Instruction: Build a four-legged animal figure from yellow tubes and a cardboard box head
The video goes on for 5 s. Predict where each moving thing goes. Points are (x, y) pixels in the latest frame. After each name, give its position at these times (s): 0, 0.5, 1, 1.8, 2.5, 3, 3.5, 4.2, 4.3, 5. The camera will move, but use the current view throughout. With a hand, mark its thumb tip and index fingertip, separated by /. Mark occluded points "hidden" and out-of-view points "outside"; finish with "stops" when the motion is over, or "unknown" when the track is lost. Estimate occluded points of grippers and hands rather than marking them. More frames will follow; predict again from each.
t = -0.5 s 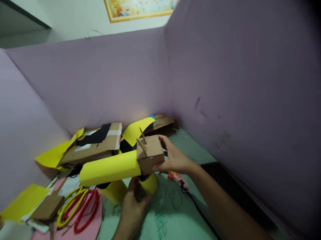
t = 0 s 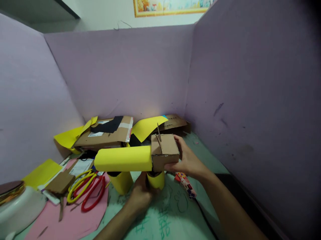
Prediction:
left hand: (160, 189)/(157, 168) (159, 190)/(157, 169) (160, 192)/(158, 171) (93, 164)/(85, 159) (105, 161)/(104, 165) (105, 162)/(104, 169) (104, 162)/(105, 164) (104, 162)/(105, 166) (103, 162)/(104, 167) (102, 162)/(103, 171)

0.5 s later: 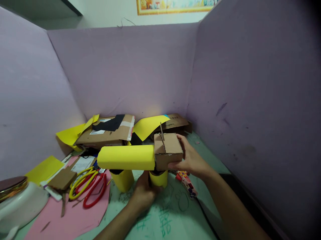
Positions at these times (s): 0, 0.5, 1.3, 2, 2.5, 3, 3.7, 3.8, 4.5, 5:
left hand: (161, 188)/(159, 168) (162, 190)/(160, 169) (96, 161)/(88, 156) (108, 159)/(107, 163) (108, 160)/(107, 166) (107, 159)/(108, 161) (107, 160)/(108, 163) (106, 159)/(107, 165) (105, 159)/(106, 169) (101, 160)/(104, 168)

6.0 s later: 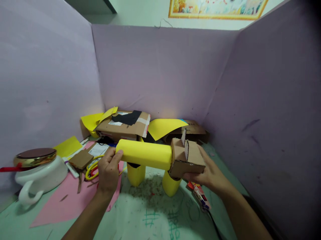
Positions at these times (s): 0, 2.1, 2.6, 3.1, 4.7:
left hand: (120, 151)/(114, 163) (121, 157)/(121, 156) unknown
right hand: (183, 173)/(184, 143) (182, 178)/(185, 139) (185, 179)/(186, 142) (183, 176)/(186, 138) (182, 172)/(184, 146)

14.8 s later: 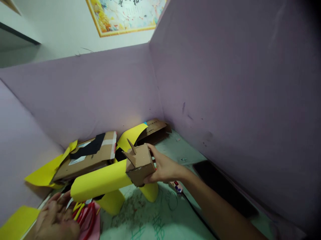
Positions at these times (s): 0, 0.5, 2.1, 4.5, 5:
yellow tube animal figure with cardboard head: (115, 177) (117, 179) (118, 179) (119, 175) (122, 179)
left hand: (63, 194)/(63, 195) (81, 192)/(85, 193) (78, 195)/(79, 189) (68, 199)/(63, 198) (150, 212)/(141, 184)
right hand: (145, 187)/(140, 150) (143, 186)/(137, 152) (142, 183)/(140, 152) (149, 188)/(153, 142) (148, 183)/(148, 156)

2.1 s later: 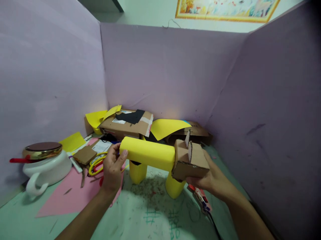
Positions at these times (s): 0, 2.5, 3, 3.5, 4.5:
left hand: (126, 149)/(124, 144) (119, 146)/(116, 144) (174, 204)/(169, 174) (185, 197)/(182, 168) (172, 204)/(171, 176)
right hand: (185, 176)/(187, 145) (195, 186)/(203, 143) (188, 180)/(189, 153) (192, 179)/(190, 167) (190, 179)/(188, 176)

